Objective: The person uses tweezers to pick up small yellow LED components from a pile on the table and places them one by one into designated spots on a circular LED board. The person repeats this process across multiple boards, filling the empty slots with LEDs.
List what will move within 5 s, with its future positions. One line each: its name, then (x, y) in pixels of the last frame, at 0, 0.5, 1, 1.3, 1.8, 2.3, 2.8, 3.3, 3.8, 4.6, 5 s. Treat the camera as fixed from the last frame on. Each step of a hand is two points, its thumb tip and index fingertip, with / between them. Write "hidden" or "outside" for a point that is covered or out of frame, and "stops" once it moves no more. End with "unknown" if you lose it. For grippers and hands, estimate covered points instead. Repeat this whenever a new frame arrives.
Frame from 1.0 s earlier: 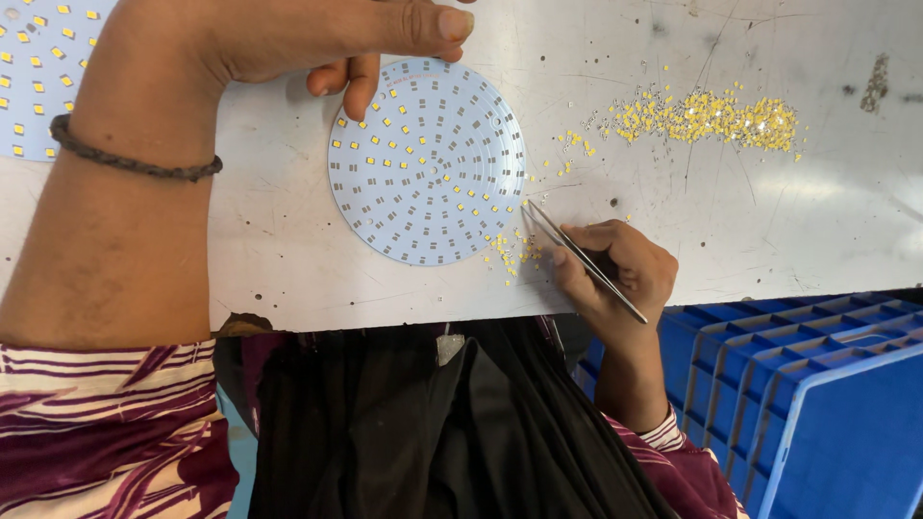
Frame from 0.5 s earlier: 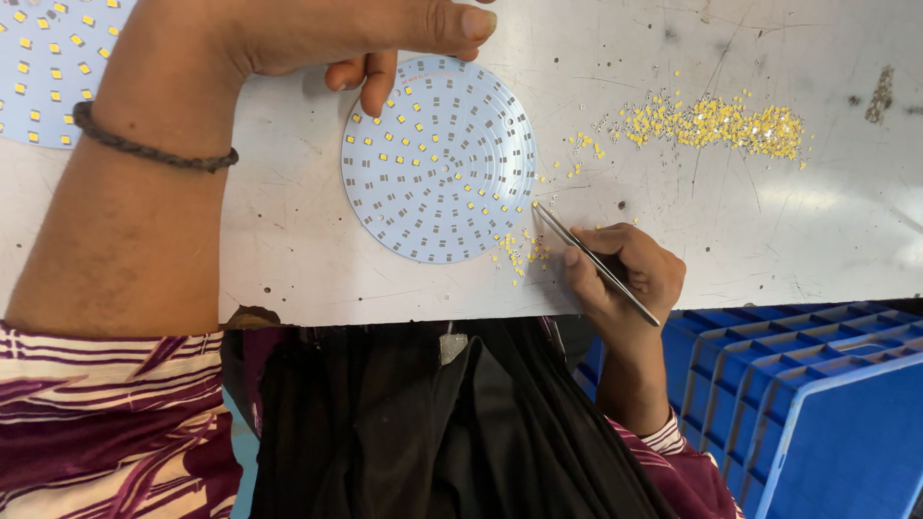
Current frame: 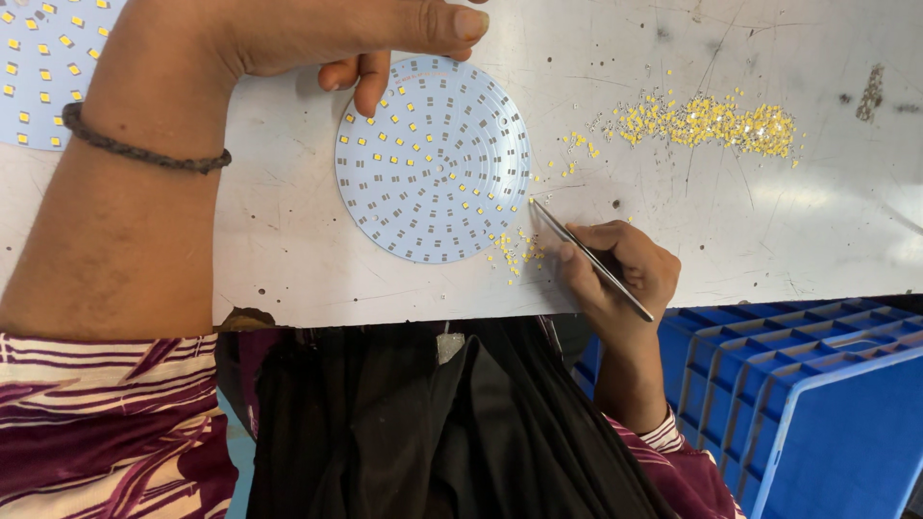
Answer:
metal tweezers: (593, 261) (573, 276) (620, 248) (618, 245) (612, 249) (558, 277) (597, 270) (587, 252) (590, 258) (591, 259) (538, 296)
small yellow LED chip: (532, 199) (503, 224) hidden hidden hidden hidden hidden hidden hidden hidden hidden
small yellow LED chip: hidden hidden hidden hidden (552, 187) (488, 225) (486, 230) (486, 230) (486, 230) hidden hidden
small yellow LED chip: hidden hidden hidden hidden hidden hidden hidden hidden hidden (542, 192) (481, 231)
left hand: (476, 40)/(428, 53) (474, 38)/(422, 53) (476, 46)/(463, 3) (476, 52)/(466, 1) (477, 46)/outside (480, 39)/(450, 37) (466, 39)/(456, 2) (459, 38)/outside (456, 49)/outside (454, 37)/outside (472, 35)/(456, 11)
right hand: (567, 242)/(578, 238) (542, 263)/(559, 256) (592, 230)/(603, 225) (589, 228)/(602, 220) (580, 233)/(592, 223) (524, 263)/(543, 254) (577, 244)/(586, 240) (564, 231)/(578, 224) (566, 237)/(579, 231) (567, 236)/(578, 233) (508, 269)/(532, 270)

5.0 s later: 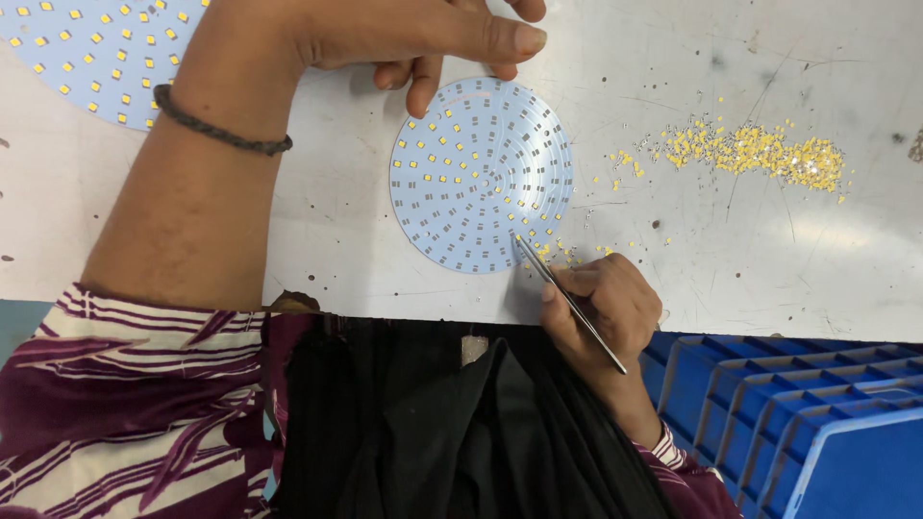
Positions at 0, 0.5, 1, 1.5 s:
metal tweezers: (571, 304) (565, 301) (588, 294) (644, 267)
left hand: (533, 50)/(515, 28) (531, 50)/(510, 39) (530, 46)/(516, 20) (521, 43)/(523, 8)
right hand: (543, 276)/(566, 279) (538, 278)/(565, 278) (557, 275)/(583, 268) (609, 240)/(623, 239)

